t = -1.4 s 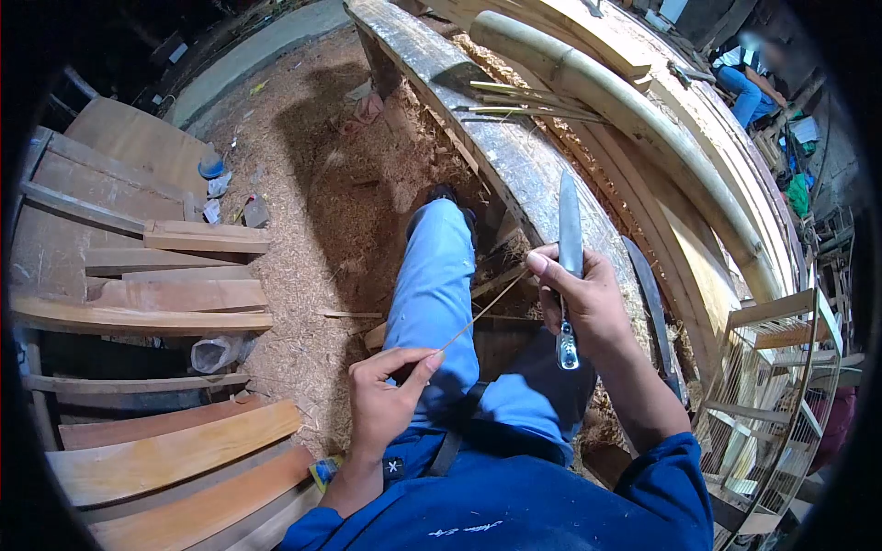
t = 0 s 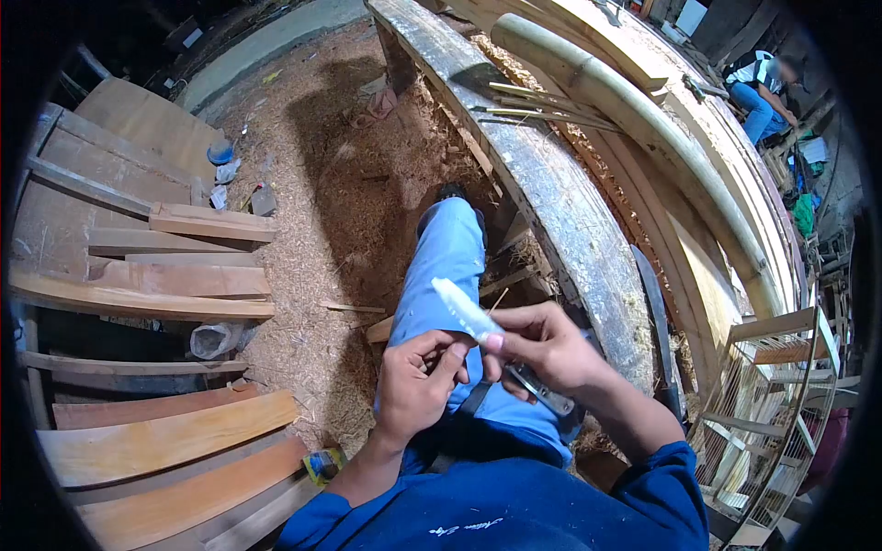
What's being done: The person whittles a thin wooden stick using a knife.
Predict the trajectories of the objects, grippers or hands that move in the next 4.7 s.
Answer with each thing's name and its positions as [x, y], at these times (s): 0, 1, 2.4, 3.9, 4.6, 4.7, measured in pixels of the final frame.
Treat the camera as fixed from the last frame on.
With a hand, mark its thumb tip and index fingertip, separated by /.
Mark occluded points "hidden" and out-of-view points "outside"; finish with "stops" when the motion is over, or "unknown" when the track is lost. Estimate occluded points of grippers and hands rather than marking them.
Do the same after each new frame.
knife with steel blade and dark handle: [500, 344] [514, 338] [573, 281] [604, 266] [592, 279] [572, 282]
thin wooden stick: [499, 299] [503, 301] [536, 287] [539, 279] stops
left hand: [461, 346]/[470, 347] [467, 350]/[475, 352] [466, 358]/[472, 356] [433, 369]/[438, 369] stops
right hand: [488, 338]/[464, 337] [504, 329]/[479, 328] [573, 265]/[550, 266] [603, 249]/[579, 245] [593, 258]/[567, 254] [572, 272]/[548, 266]

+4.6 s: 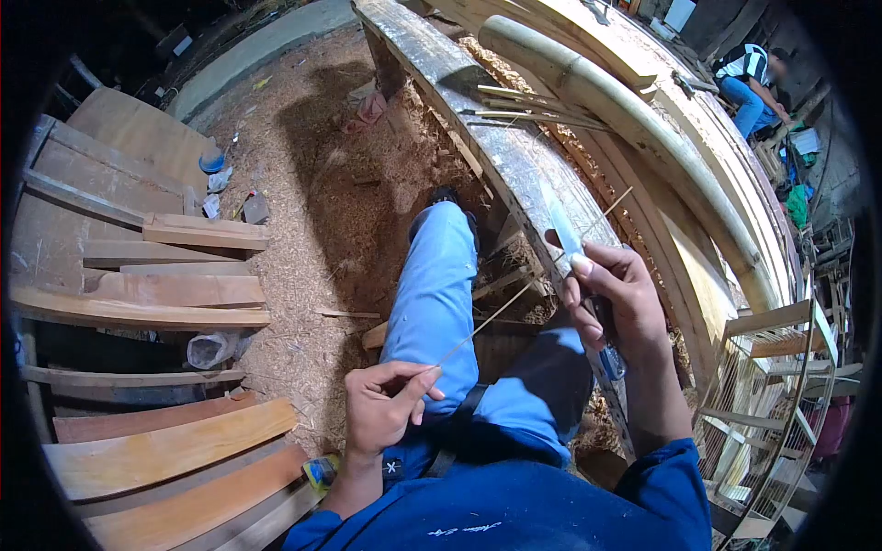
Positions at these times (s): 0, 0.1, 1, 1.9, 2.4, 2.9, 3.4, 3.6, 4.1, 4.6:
knife with steel blade and dark handle: [583, 281] [564, 285] [496, 366] [590, 278] [613, 263] [669, 238] [684, 226] [676, 223] [656, 228] [605, 254]
thin wooden stick: [533, 282] [532, 279] [534, 259] [527, 283] [504, 250] [562, 228] [553, 175] [544, 167] [503, 183] [506, 197]
left hand: [430, 371]/[435, 371] [431, 371]/[437, 371] [453, 358]/[463, 362] [416, 369]/[427, 378] [404, 358]/[417, 368] [417, 262]/[423, 266] [475, 167]/[486, 162] [462, 156]/[475, 153] [440, 156]/[436, 141] [457, 166]/[446, 149]
right hand: [584, 260]/[557, 257] [562, 275]/[539, 269] [483, 361]/[458, 364] [592, 255]/[565, 249] [600, 226]/[576, 227] [657, 202]/[639, 205] [668, 194]/[657, 197] [669, 193]/[651, 201] [664, 199]/[625, 208] [597, 260]/[612, 241]

